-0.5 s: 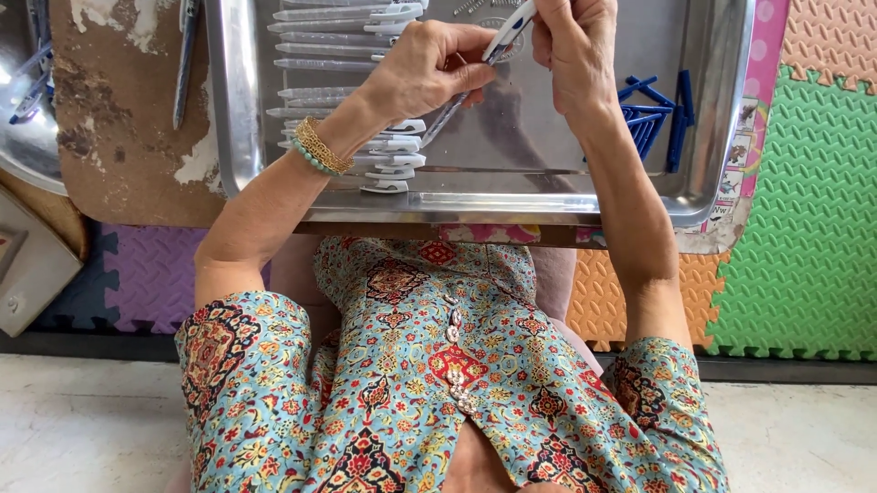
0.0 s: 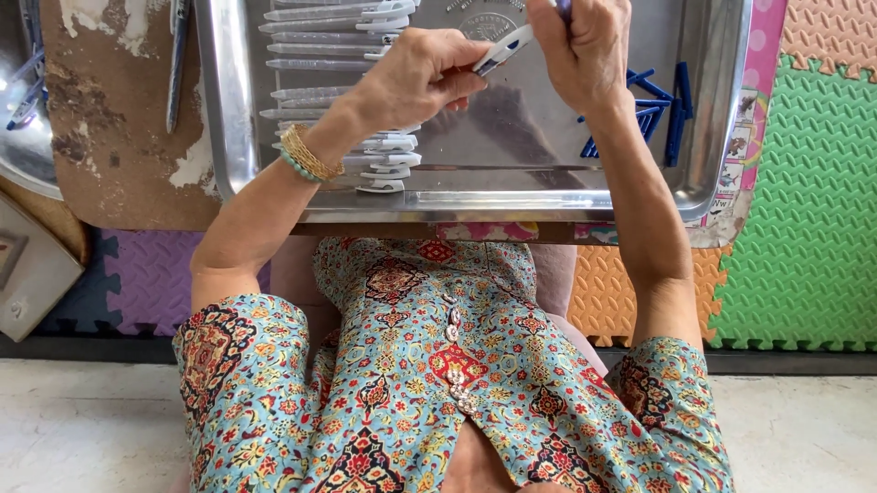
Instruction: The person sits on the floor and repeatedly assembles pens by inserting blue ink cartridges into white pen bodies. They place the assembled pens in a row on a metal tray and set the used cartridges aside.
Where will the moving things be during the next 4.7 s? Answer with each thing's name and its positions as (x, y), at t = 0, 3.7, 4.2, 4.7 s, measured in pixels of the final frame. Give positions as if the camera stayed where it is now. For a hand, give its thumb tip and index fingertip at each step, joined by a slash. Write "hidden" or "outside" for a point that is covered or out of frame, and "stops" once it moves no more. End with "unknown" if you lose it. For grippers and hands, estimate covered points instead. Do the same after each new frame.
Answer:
white and blue pen: (563, 7) hidden hidden (634, 20)
white and blue pen: (177, 58) hidden (189, 4) (126, 20)
left hand: (479, 85)/(500, 66) outside (187, 48)/(185, 41) (133, 3)/outside
right hand: outside/(573, 41) outside/(663, 28) unknown

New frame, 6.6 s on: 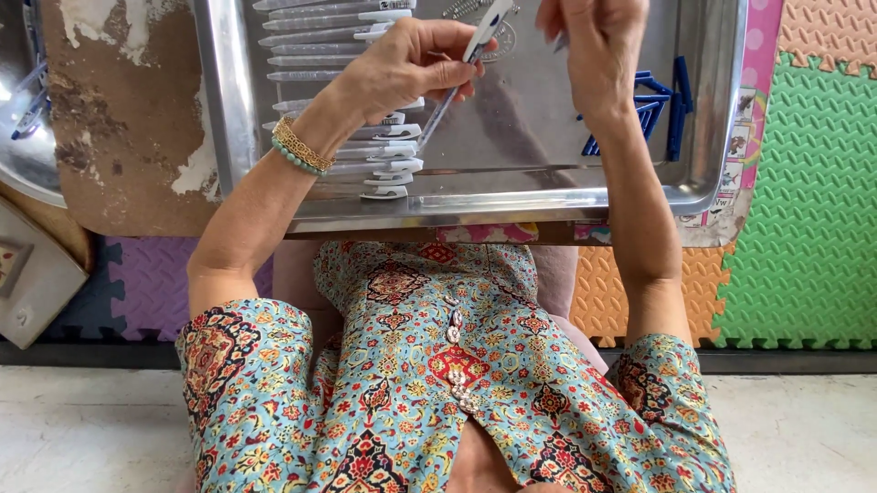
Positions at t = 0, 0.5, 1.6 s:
white and blue pen: (562, 38) (564, 12) (582, 24)
white and blue pen: (463, 71) (474, 84) (492, 71)
left hand: (477, 75)/(496, 53) (488, 89)/(509, 71) (478, 88)/(500, 89)
right hand: outside/(542, 23) (535, 2)/(518, 20) (555, 4)/(578, 68)

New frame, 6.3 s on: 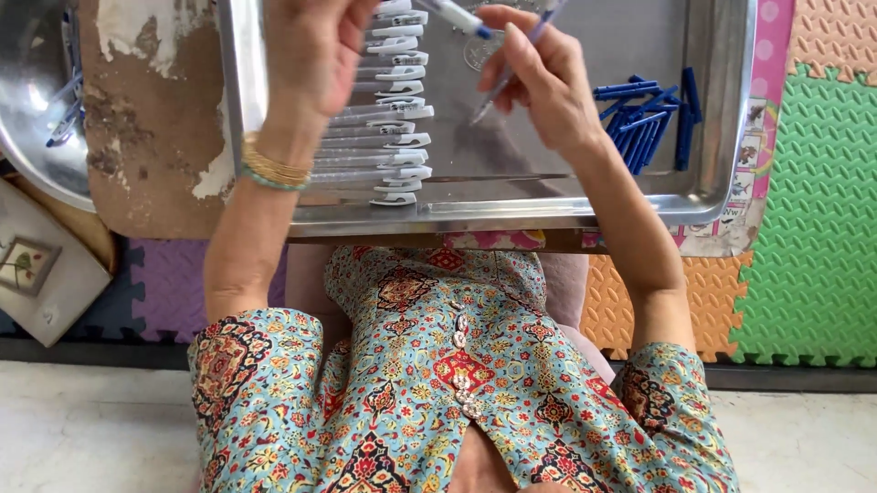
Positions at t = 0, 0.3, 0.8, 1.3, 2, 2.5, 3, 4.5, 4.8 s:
white and blue pen: (521, 58) (562, 60) (581, 21) (623, 22) (531, 123) (564, 31) hidden hidden hidden
white and blue pen: (445, 11) (477, 35) (480, 67) (477, 74) (471, 81) (483, 84) (468, 99) hidden hidden
left hand: outside (437, 54)/(432, 32) (497, 73)/(512, 21) (492, 66)/(510, 28) (494, 70)/(504, 32) (492, 91)/(516, 69) (475, 107)/(501, 82) unknown
right hand: (518, 35)/(484, 17) outside/(562, 23) outside/(570, 26) (533, 22)/(546, 14) (487, 49)/(501, 50) outside/(538, 27) unknown

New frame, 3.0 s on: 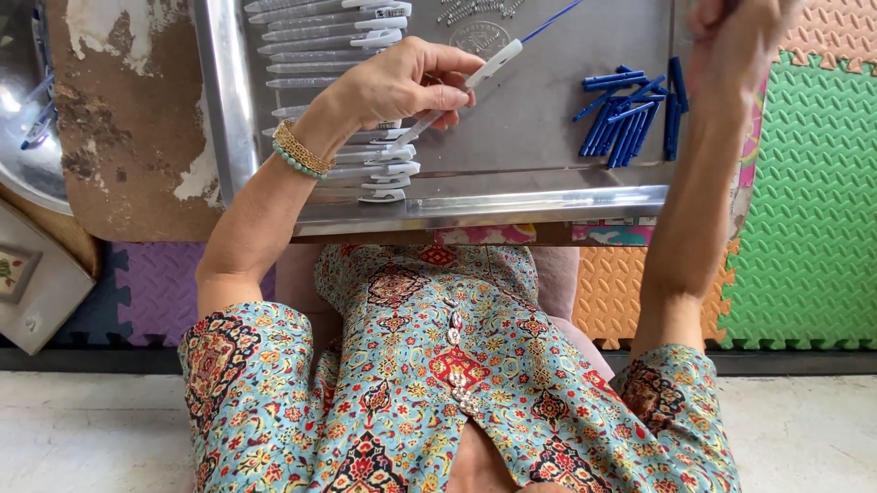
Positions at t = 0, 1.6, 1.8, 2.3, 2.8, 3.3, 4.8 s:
steel tray: (474, 101) (474, 101) (474, 101) (483, 105) (497, 105) (530, 109) (532, 70)
white and blue pen: (459, 93) hidden hidden hidden hidden hidden outside

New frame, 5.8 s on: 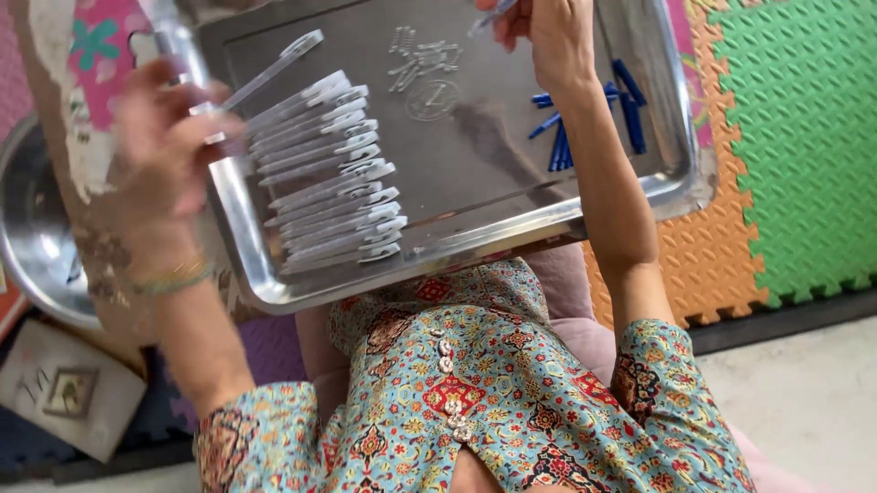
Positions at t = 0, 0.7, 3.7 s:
white and blue pen: (499, 11) (475, 28) hidden
white and blue pen: (189, 75) (375, 113) hidden
left hand: (221, 114)/(189, 63) (375, 109)/(386, 75) unknown
right hand: outside (408, 55)/(407, 41) outside

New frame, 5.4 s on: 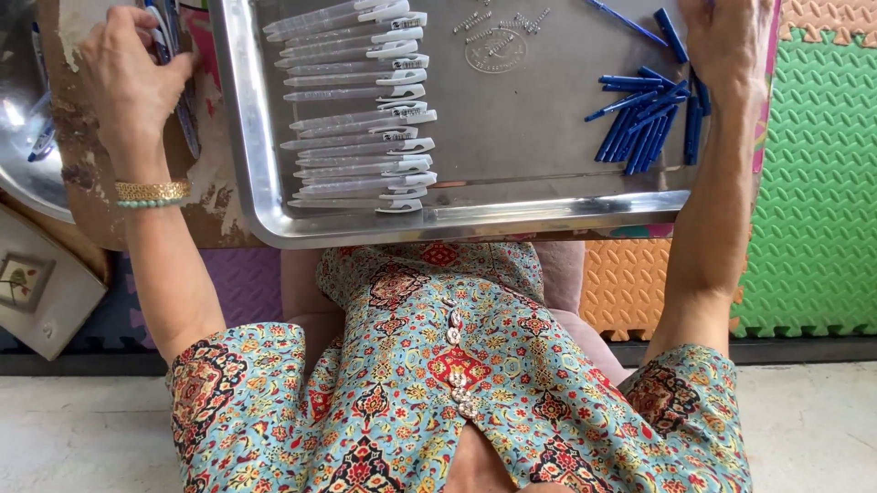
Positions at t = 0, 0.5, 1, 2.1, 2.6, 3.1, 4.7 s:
steel tray: (493, 110) (493, 110) (493, 110) (493, 110) (486, 110) (462, 105) (453, 94)
white and blue pen: hidden (628, 15) (607, 17) hidden (772, 28) (745, 23) hidden
white and blue pen: (182, 110) (175, 95) (165, 75) stops
left hand: (190, 53)/(151, 30) (185, 60)/(168, 60) (340, 4)/(335, 11) outside/(471, 17) unknown

